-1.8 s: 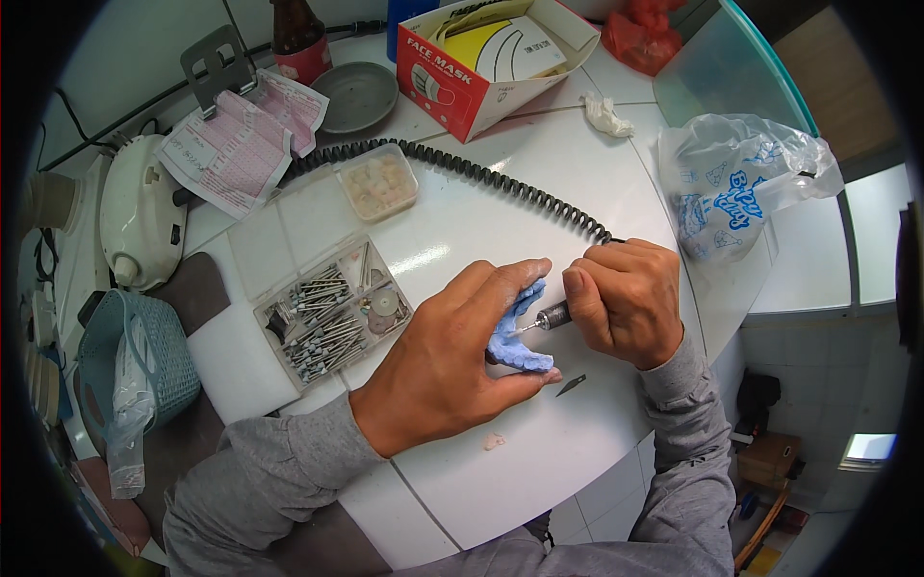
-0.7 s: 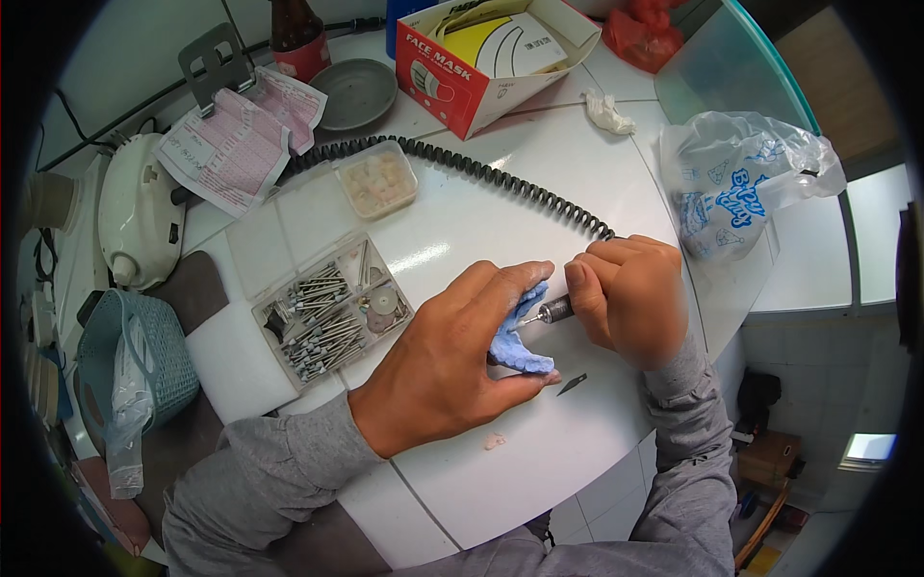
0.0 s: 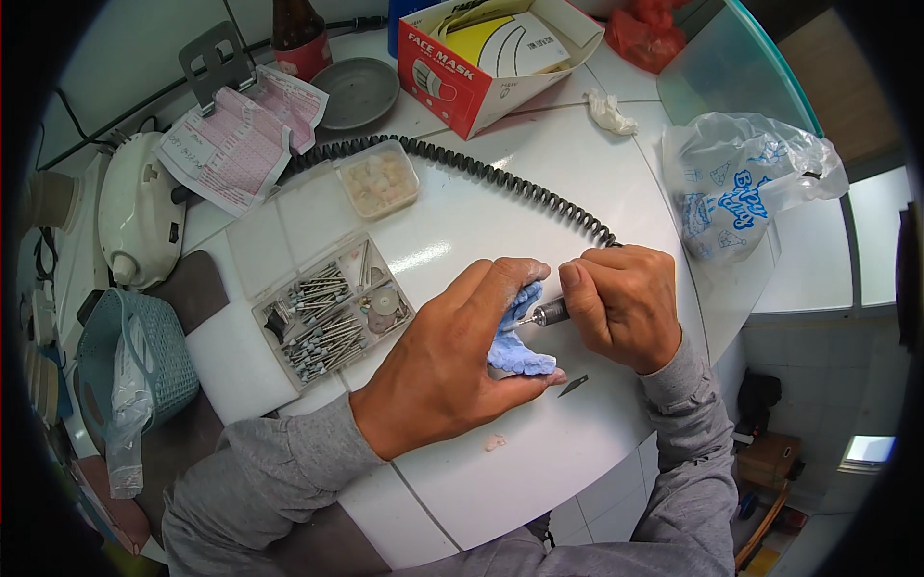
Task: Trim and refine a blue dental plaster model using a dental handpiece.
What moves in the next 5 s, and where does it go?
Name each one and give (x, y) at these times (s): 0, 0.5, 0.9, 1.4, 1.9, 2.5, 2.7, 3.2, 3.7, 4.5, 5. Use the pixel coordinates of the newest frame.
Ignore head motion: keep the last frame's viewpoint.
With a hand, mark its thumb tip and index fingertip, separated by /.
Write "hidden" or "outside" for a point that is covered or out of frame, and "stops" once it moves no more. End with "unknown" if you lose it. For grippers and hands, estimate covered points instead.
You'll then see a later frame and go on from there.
right hand: (559, 266)/(574, 293) (559, 268)/(573, 297) (559, 268)/(573, 297) (558, 271)/(575, 298) (558, 276)/(574, 303) stops

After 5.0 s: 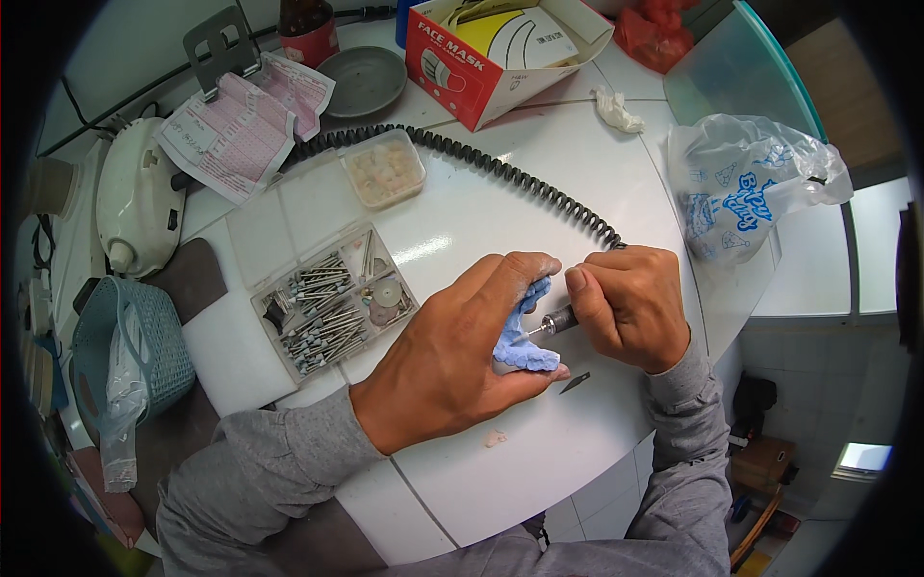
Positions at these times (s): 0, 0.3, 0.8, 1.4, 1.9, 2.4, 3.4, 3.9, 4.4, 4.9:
blue dental plaster model: (513, 335) (515, 336) (515, 336) (518, 327) (520, 320) (525, 302) (531, 298) (531, 300) (529, 297) (542, 300)
dental handpiece with coiled cord: (567, 317) (567, 314) (565, 310) (564, 310) (597, 288) (596, 287) (580, 284) (583, 287) (584, 287) (596, 288)
right hand: (567, 272)/(585, 303) (567, 270)/(582, 300) (568, 267)/(581, 296) (569, 268)/(577, 295) (608, 240)/(612, 278) (617, 255)/(612, 284) (597, 253)/(603, 281) (597, 255)/(604, 285) (599, 254)/(604, 286) (607, 253)/(613, 290)

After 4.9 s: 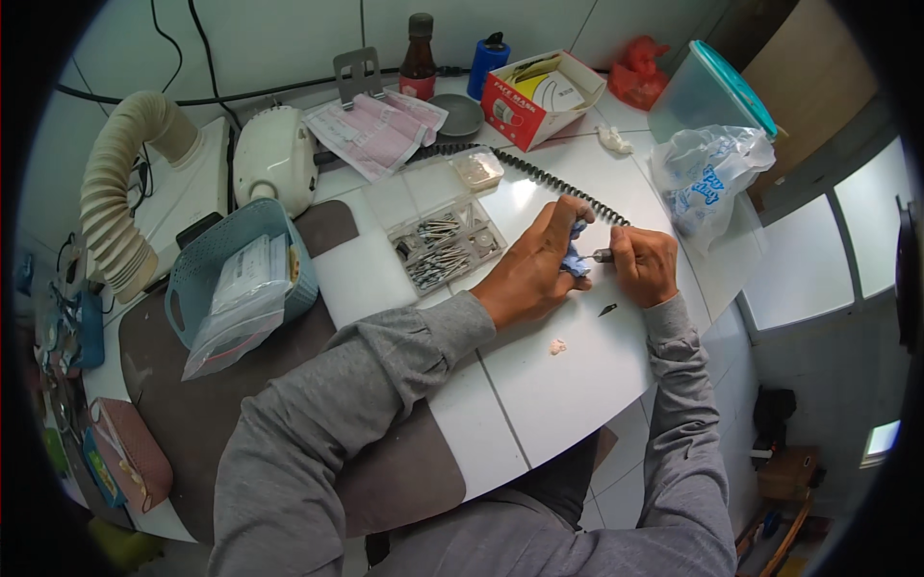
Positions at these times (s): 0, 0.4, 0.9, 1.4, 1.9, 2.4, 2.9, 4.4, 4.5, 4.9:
blue dental plaster model: (573, 254) (566, 254) (565, 253) (568, 256) (563, 244) (558, 247) (558, 247) (558, 253) (562, 252) (553, 244)
dental handpiece with coiled cord: (608, 255) (603, 255) (605, 257) (601, 253) (640, 212) (605, 228) (608, 231) (638, 234) (638, 234) (627, 238)
right hand: (612, 227)/(620, 258) (606, 226)/(615, 256) (609, 228)/(616, 259) (607, 224)/(616, 256) (626, 210)/(635, 205) (596, 238)/(604, 219) (596, 242)/(603, 219) unknown

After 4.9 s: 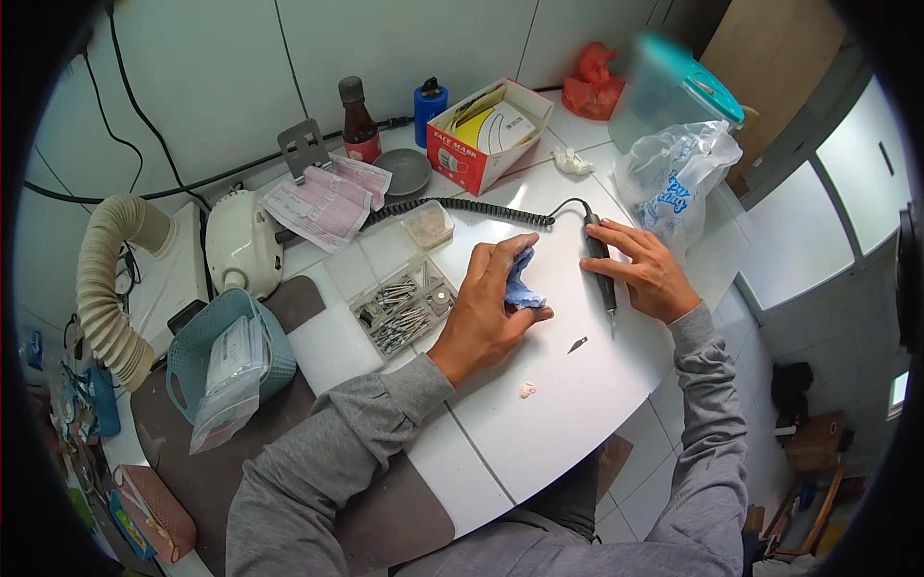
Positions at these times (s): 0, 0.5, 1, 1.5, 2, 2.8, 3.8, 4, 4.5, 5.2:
dental handpiece with coiled cord: (599, 261) (617, 192) (566, 255) (566, 268) (566, 269) (565, 273) (563, 267) (559, 267) (560, 263) (558, 275)
left hand: (552, 312)/(533, 236) (541, 296)/(511, 223) (544, 304)/(509, 234) (543, 307)/(527, 237) (543, 306)/(520, 244) (548, 308)/(520, 246) (546, 307)/(524, 234) (543, 307)/(521, 229) (543, 307)/(519, 228) (550, 309)/(520, 244)
right hand: (623, 267)/(586, 263) (596, 210)/(595, 182) (545, 283)/(565, 245) (565, 239)/(579, 260) (566, 242)/(580, 266) (564, 244)/(579, 269) (564, 238)/(578, 261) (560, 239)/(576, 257) (556, 241)/(576, 254) (553, 246)/(570, 266)

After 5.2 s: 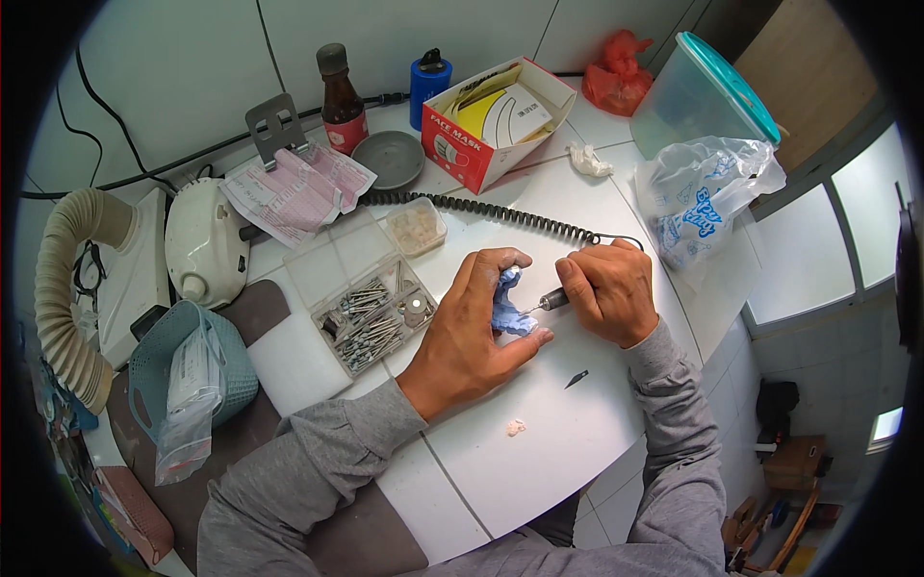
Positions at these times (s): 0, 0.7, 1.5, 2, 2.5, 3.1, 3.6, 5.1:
dental handpiece with coiled cord: (560, 297) (559, 298) (568, 293) (584, 262) (580, 266) (575, 201) (561, 270) (552, 280)
right hand: (558, 262)/(574, 284) (556, 264)/(572, 287) (571, 255)/(582, 280) (592, 231)/(598, 256) (586, 233)/(598, 260) (587, 175)/(580, 207) (565, 234)/(573, 259) (552, 246)/(560, 267)

